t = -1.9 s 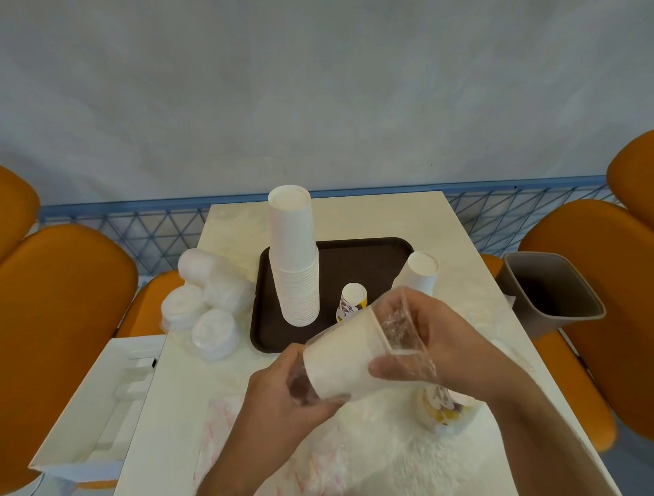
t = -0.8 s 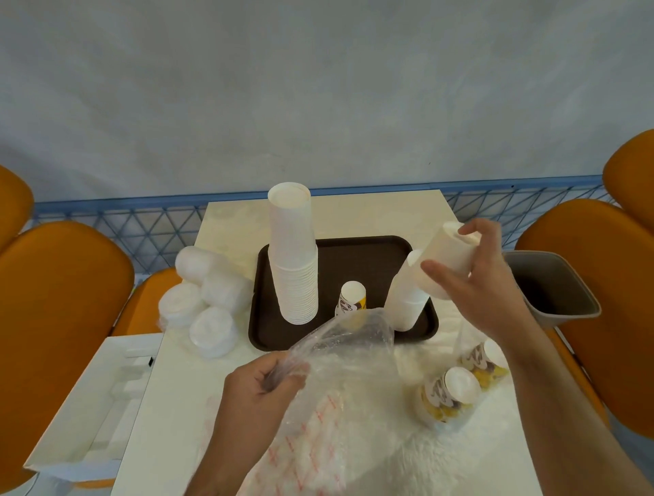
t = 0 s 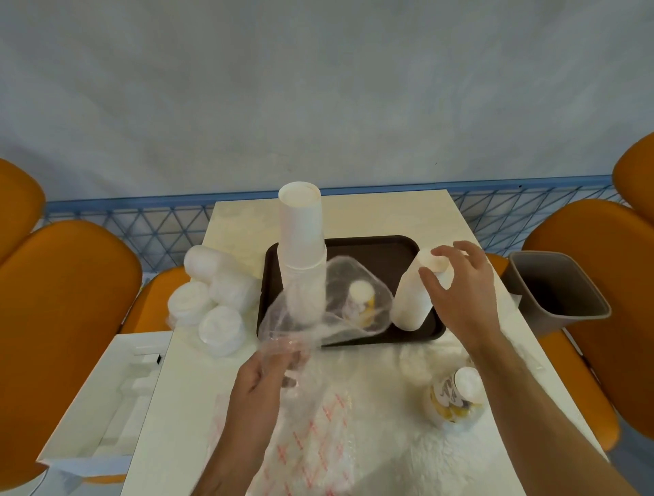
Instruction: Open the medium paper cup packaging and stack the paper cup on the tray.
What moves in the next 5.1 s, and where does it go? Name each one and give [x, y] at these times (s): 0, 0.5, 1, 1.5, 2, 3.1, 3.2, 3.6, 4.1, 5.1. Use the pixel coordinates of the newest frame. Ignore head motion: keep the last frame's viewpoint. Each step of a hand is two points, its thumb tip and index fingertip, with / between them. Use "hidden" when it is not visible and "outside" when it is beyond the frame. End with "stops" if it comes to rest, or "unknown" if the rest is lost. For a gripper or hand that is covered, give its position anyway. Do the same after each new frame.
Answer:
clear plastic sleeve for white cups: [325, 305] [274, 313] [283, 319] [294, 324] [300, 317] [330, 329] [331, 333] [333, 331] [324, 338] [277, 395]
left hand: [294, 340]/[305, 341] [283, 316]/[292, 300] [244, 315]/[209, 299] [233, 333]/[222, 334] [220, 334]/[212, 340] [251, 312]/[276, 347] [263, 294]/[288, 333] [268, 307]/[278, 305] [255, 288]/[258, 293] [224, 436]/[230, 341]
right hand: [423, 271]/[434, 254] [311, 344]/[295, 363] [337, 371]/[346, 300] [357, 344]/[368, 283] [373, 332]/[368, 303] [414, 356]/[414, 256] [411, 360]/[399, 276] [401, 364]/[403, 269] [396, 374]/[397, 271] [343, 436]/[341, 334]

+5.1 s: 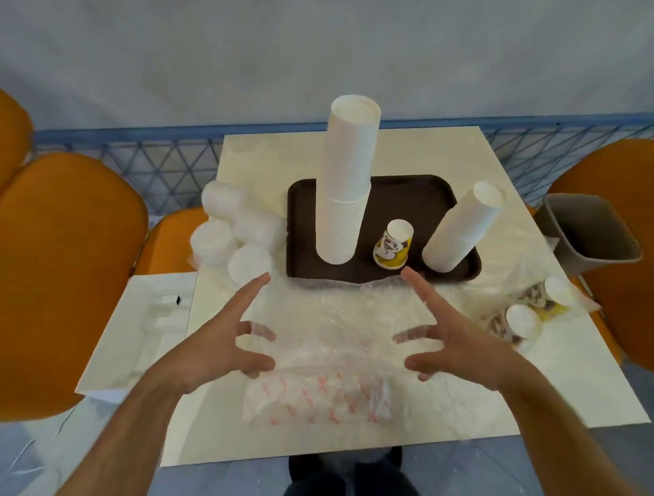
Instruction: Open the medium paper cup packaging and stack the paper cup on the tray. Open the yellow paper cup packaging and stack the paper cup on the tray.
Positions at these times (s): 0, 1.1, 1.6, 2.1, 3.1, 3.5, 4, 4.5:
clear plastic sleeve for white cups: [335, 329] [305, 379] [304, 380] [302, 386] [365, 373] stops
stack of yellow paper cups: [510, 326] [510, 326] [510, 326] [510, 326] [503, 330] [504, 295] [488, 293] [478, 298]
clear plastic sleeve for yellow cups: [510, 328] [510, 328] [510, 328] [510, 328] [501, 334] [504, 297] [491, 293] [498, 295]
left hand: [280, 369]/[275, 277] [302, 372]/[316, 351] [278, 417]/[294, 340] [276, 416]/[292, 341] [420, 365]/[422, 340] [516, 325]/[476, 306] [510, 328]/[482, 267] [492, 324]/[473, 259]
right hand: [401, 368]/[399, 270] [334, 382]/[328, 346] [355, 408]/[343, 340] [363, 415]/[351, 338] [484, 338]/[509, 308] [520, 301]/[526, 280] [550, 262]/[545, 254] [467, 296]/[471, 296]

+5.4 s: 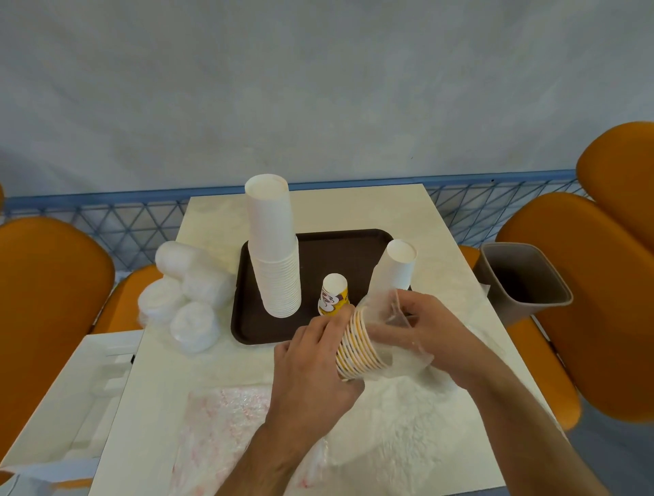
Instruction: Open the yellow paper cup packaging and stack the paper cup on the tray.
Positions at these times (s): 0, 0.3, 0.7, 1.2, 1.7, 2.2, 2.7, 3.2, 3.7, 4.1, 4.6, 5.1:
stack of yellow paper cups: [356, 345] [353, 347] [345, 345] [342, 337] [345, 346] [331, 350] [283, 342] [242, 331] [213, 339] [218, 351] [251, 351] [279, 359]
clear plastic sleeve for yellow cups: [386, 337] [385, 337] [380, 339] [375, 319] [376, 345] [363, 342] [318, 325] [280, 316] [256, 321] [257, 329] [287, 331] [305, 339]
yellow printed paper cup: hidden hidden hidden hidden hidden hidden [307, 323] [317, 325] [311, 269] [312, 296] [290, 292] [290, 292]
left hand: [367, 374]/[345, 310] [365, 379]/[343, 310] [361, 391]/[336, 312] [348, 373]/[326, 302] [353, 387]/[332, 309] [350, 370]/[321, 312] [309, 369]/[280, 305] [273, 360]/[232, 300] [249, 366]/[197, 309] [254, 377]/[200, 319] [280, 378]/[234, 320] [307, 386]/[270, 326]
right hand: [361, 326]/[366, 309] [394, 297]/[385, 294] [358, 362]/[369, 299] [408, 333]/[414, 301] [374, 359]/[358, 311] [343, 367]/[339, 330] [354, 352]/[362, 291] [330, 338]/[341, 304] [323, 276]/[339, 254] [333, 300]/[336, 284] [363, 297]/[343, 289] [290, 349]/[283, 347]

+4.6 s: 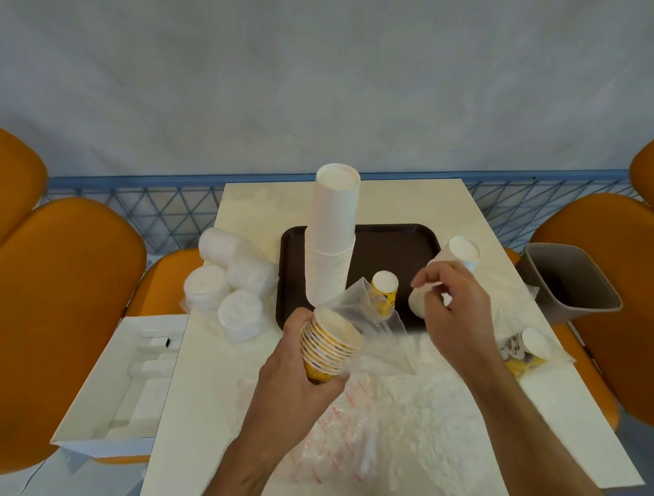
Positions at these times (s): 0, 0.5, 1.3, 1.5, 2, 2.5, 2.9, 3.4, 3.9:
stack of yellow paper cups: [329, 346] [356, 355] [345, 354] [336, 345] [337, 348] [325, 349] [316, 353] [324, 355] [345, 357]
clear plastic sleeve for yellow cups: [365, 327] [382, 336] [376, 329] [365, 318] [360, 327] [352, 322] [343, 325] [356, 328] [381, 339]
yellow printed paper cup: hidden hidden [461, 326] [451, 325] [411, 328] [418, 266] [383, 293] [397, 292] [397, 292]
left hand: [355, 374]/[317, 314] [384, 383]/[347, 321] [373, 376]/[343, 317] [366, 369]/[328, 309] [369, 377]/[327, 314] [358, 376]/[313, 317] [348, 379]/[301, 319] [354, 382]/[307, 324] [377, 386]/[343, 326]
right hand: [435, 295]/[418, 287] [373, 346]/[366, 344] [409, 330]/[425, 303] [407, 345]/[404, 293] [372, 367]/[377, 315] [383, 278]/[413, 235] [370, 290]/[382, 281] [394, 297]/[395, 280] [374, 335]/[368, 328]

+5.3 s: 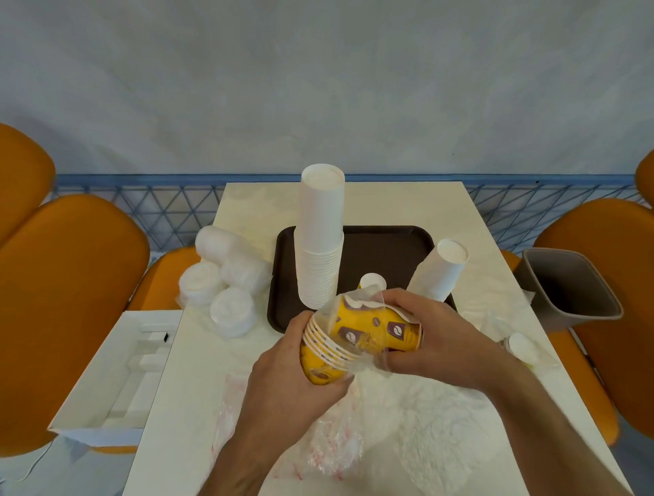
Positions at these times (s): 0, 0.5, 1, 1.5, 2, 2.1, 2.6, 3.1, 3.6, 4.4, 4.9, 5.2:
stack of yellow paper cups: [326, 353] [313, 348] [297, 348] [292, 349] [299, 346] [303, 347] [324, 353] [320, 365] [316, 367] [298, 362] [289, 368] [294, 367]
clear plastic sleeve for yellow cups: [355, 329] [343, 332] [327, 320] [323, 322] [334, 322] [337, 324] [352, 340] [351, 338] [348, 349] [330, 338] [322, 343] [327, 344]
yellow printed paper cup: [377, 327] [369, 330] [383, 272] [362, 291] [364, 288] [364, 288] [364, 288] [364, 288] [364, 288] [364, 288] hidden hidden
yellow printed paper cup: hidden hidden hidden hidden hidden hidden hidden [347, 332] [364, 344] [387, 275] [362, 292] [363, 292]
left hand: [356, 375]/[327, 322] [347, 371]/[309, 312] [331, 370]/[289, 315] [323, 369]/[281, 318] [332, 371]/[283, 314] [336, 372]/[291, 314] [360, 377]/[323, 320] [355, 386]/[318, 323] [351, 384]/[317, 328] [332, 383]/[297, 334] [324, 388]/[287, 338] [330, 389]/[287, 335]
right hand: [374, 358]/[372, 307] [356, 365]/[358, 305] [368, 291]/[386, 251] [368, 298]/[371, 281] [381, 287]/[378, 277] [371, 293]/[367, 289] [329, 364]/[337, 364] [355, 344]/[359, 332] [371, 366]/[369, 318] [367, 303]/[395, 258] [360, 298]/[368, 274] [370, 316]/[371, 279]

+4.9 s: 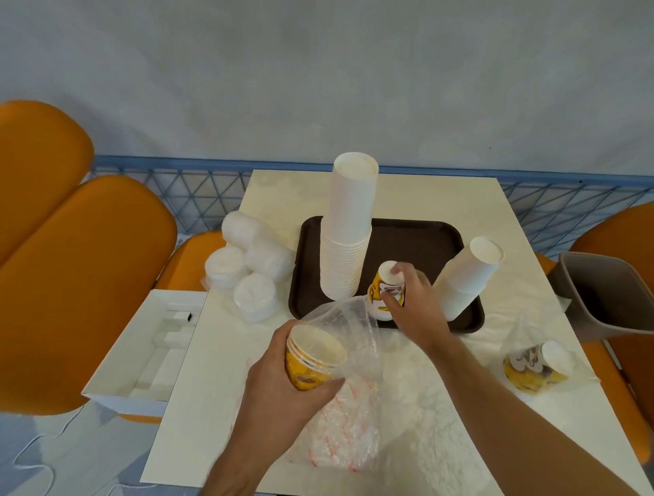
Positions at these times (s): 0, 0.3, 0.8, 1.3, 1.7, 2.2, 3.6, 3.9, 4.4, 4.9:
stack of yellow paper cups: [313, 358] [317, 357] [328, 361] [346, 368] [359, 366] [340, 364] [316, 361] [323, 357] [343, 351] [355, 343]
clear plastic sleeve for yellow cups: [346, 335] [351, 337] [365, 343] [382, 366] [392, 362] [380, 337] [351, 337] [357, 335] [376, 339] [384, 337]
yellow printed paper cup: hidden hidden hidden hidden hidden [397, 342] [388, 285] [392, 280] stops
left hand: [347, 381]/[312, 327] [352, 383]/[311, 324] [368, 384]/[320, 322] [389, 399]/[351, 338] [401, 398]/[365, 347] [383, 385]/[339, 323] [351, 388]/[312, 331] [355, 384]/[325, 337] [379, 382]/[355, 325] [368, 376]/[353, 329]
right hand: [384, 293]/[394, 269] [393, 311]/[396, 274] [392, 325]/[384, 324] [354, 380]/[365, 384] [366, 373]/[382, 374] [412, 353]/[418, 301] [389, 292]/[391, 271] [409, 289]/[401, 284] [358, 368]/[356, 346] [369, 358]/[378, 343]

